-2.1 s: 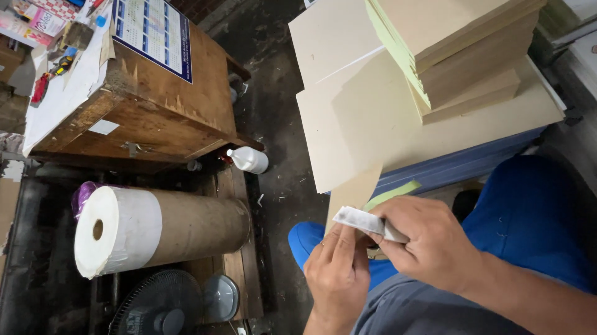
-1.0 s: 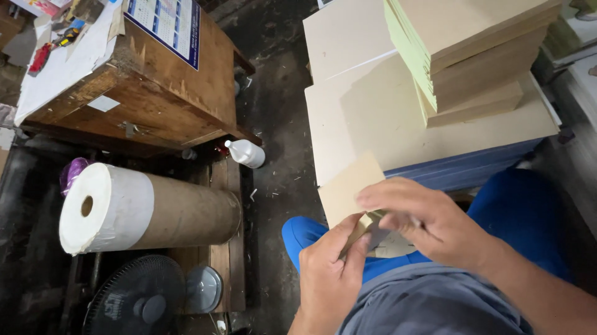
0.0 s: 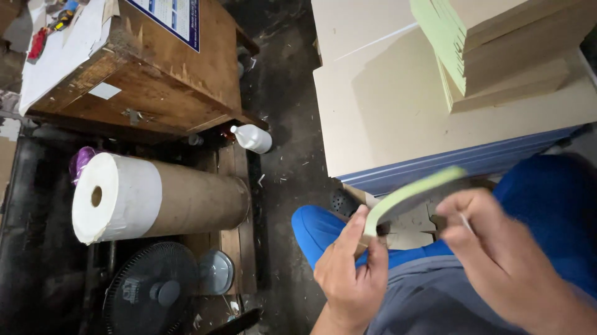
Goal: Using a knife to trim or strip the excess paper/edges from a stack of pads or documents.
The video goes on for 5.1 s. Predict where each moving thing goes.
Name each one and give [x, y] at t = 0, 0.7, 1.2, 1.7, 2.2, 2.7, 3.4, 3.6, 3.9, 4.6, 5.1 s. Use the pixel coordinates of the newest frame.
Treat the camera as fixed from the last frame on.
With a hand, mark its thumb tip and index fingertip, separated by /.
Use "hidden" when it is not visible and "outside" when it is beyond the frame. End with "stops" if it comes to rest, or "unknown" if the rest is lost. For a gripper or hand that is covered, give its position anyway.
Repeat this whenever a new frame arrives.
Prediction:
steel knife with white taped handle: [464, 221] [390, 262] [387, 265] [384, 245] [398, 231] [447, 233] [468, 220] [466, 220] [471, 211] [389, 168] hidden
green paper pad with brown cover: [403, 200] [376, 190] [379, 189] [386, 194] [384, 195] [382, 210] [392, 246] [397, 260] [396, 260] [436, 255] [444, 251]
left hand: [373, 231]/[358, 212] [357, 225]/[348, 214] [359, 224]/[349, 215] [374, 236]/[361, 218] [373, 233]/[364, 218] [388, 237]/[381, 211] [403, 238]/[389, 191] [383, 209]/[394, 197] [405, 193]/[408, 199] [400, 222]/[399, 197] [395, 207]/[389, 187]
right hand: [442, 228]/[448, 213] [400, 276]/[390, 283] [393, 279]/[386, 286] [389, 257]/[372, 266] [400, 250]/[383, 255] [411, 222]/[393, 185] [423, 211]/[415, 205] [426, 213]/[413, 216] [431, 206]/[415, 207] [385, 185]/[375, 188] [387, 183]/[386, 184]

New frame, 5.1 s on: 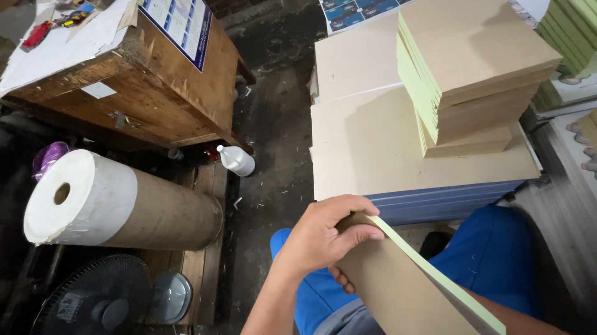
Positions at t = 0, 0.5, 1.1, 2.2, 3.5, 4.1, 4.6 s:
steel knife with white taped handle: hidden hidden [363, 252] [340, 267] [346, 268] [339, 273] [347, 284]
green paper pad with brown cover: [415, 284] [402, 270] [328, 237] [365, 247] [361, 245] [357, 239] [351, 235]
left hand: [378, 234]/[375, 216] [352, 247]/[344, 236] [303, 259]/[297, 247] [328, 269]/[323, 254] [323, 268]/[318, 257] [320, 266]/[315, 251] [314, 264]/[311, 242]
right hand: [367, 216]/[366, 218] [371, 213]/[380, 214] [384, 263]/[375, 263] [357, 274]/[350, 296] [366, 273]/[356, 290] [358, 286]/[351, 296] [365, 294]/[356, 301]

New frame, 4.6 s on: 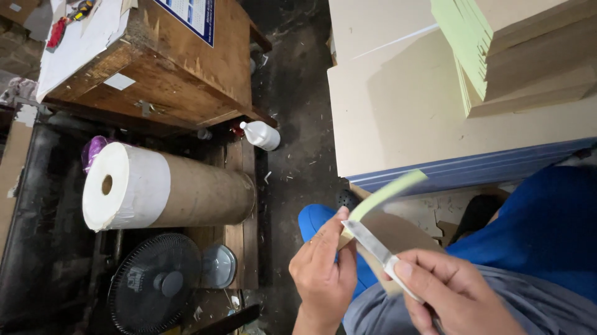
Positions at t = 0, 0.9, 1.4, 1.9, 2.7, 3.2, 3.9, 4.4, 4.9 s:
steel knife with white taped handle: [382, 256] [369, 248] [379, 234] [373, 243] [490, 231] hidden hidden hidden hidden
green paper pad with brown cover: [384, 207] [370, 189] [385, 192] [390, 201] outside outside hidden hidden hidden
green paper pad with brown cover: [518, 11] [518, 11] [518, 11] [518, 11] [518, 11] [518, 11] [518, 11] [518, 11] outside
left hand: [345, 238]/[340, 216] [347, 229]/[335, 209] [353, 230]/[341, 211] [361, 236]/[354, 215] unknown
right hand: [402, 266]/[393, 273] [380, 264]/[368, 269] [391, 255]/[376, 258] [376, 247]/[367, 220] [592, 249]/[574, 241] outside unknown

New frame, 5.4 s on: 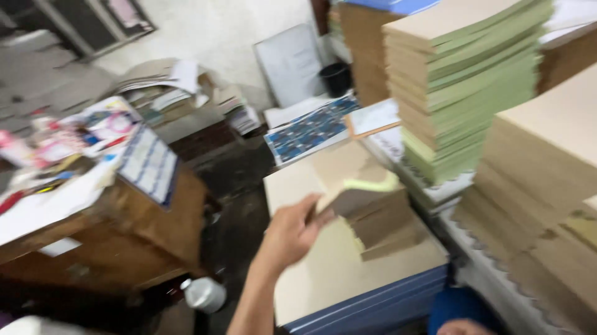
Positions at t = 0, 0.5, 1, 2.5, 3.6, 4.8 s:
steel knife with white taped handle: hidden outside [366, 327] outside outside outside
green paper pad with brown cover: [353, 186] [309, 319] outside outside outside outside
left hand: [331, 214]/[328, 204] [297, 324]/[299, 302] outside outside outside outside
right hand: [476, 316]/[463, 300] [356, 325]/[305, 281] [340, 334]/[320, 306] outside outside outside

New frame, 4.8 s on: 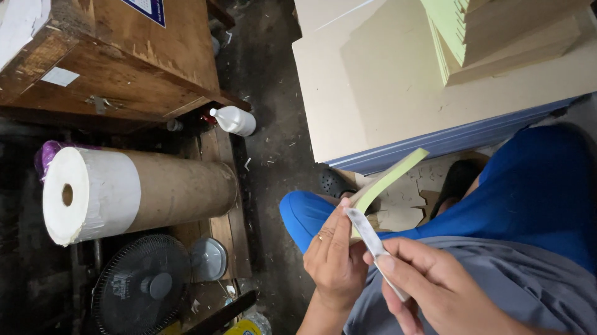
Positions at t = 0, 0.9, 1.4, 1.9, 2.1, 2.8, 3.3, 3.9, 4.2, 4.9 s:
steel knife with white taped handle: [373, 247] [420, 218] [409, 255] [383, 236] [412, 195] [414, 184] [403, 179] [383, 126] [362, 156] [382, 143]
green paper pad with brown cover: [382, 184] [386, 192] [389, 191] [386, 214] [389, 229] [387, 228] [385, 235] [381, 222] [397, 225] [381, 243]
left hand: [361, 224]/[343, 205] [359, 228]/[352, 204] [365, 227]/[356, 204] [367, 235]/[366, 214] [373, 232]/[372, 218] [369, 229]/[365, 214] [366, 228]/[368, 216] [292, 230]/[317, 189] [340, 216]/[327, 193] [316, 240]/[314, 228]
right hand: [387, 259]/[370, 263] [409, 235]/[407, 231] [399, 255]/[388, 245] [388, 235]/[372, 218] [388, 206]/[386, 212] [386, 187]/[390, 193] [381, 186]/[384, 183] [366, 143]/[363, 161] [356, 172]/[356, 190] [373, 167]/[377, 166]

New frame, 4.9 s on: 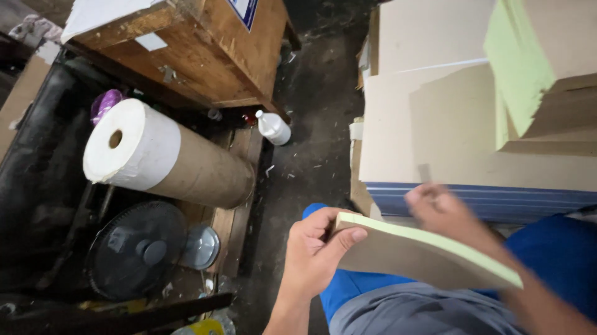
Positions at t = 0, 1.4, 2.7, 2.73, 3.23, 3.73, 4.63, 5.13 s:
steel knife with white taped handle: [426, 181] [370, 241] [366, 257] [364, 265] [387, 260] [371, 254] [434, 223] [523, 245]
green paper pad with brown cover: [422, 253] [395, 219] [398, 225] [400, 226] [396, 218] [399, 218] [395, 225] [463, 230]
left hand: [361, 232]/[359, 222] [361, 247]/[354, 233] [359, 250]/[359, 235] [360, 250]/[359, 234] [360, 245]/[354, 230] [359, 249]/[357, 229] [372, 243]/[363, 228] unknown
right hand: [412, 198]/[412, 200] [384, 245]/[373, 270] [387, 269]/[378, 284] [388, 274]/[380, 290] [403, 265]/[394, 284] [388, 264]/[376, 280] [423, 238]/[424, 259] [515, 255]/[514, 217]

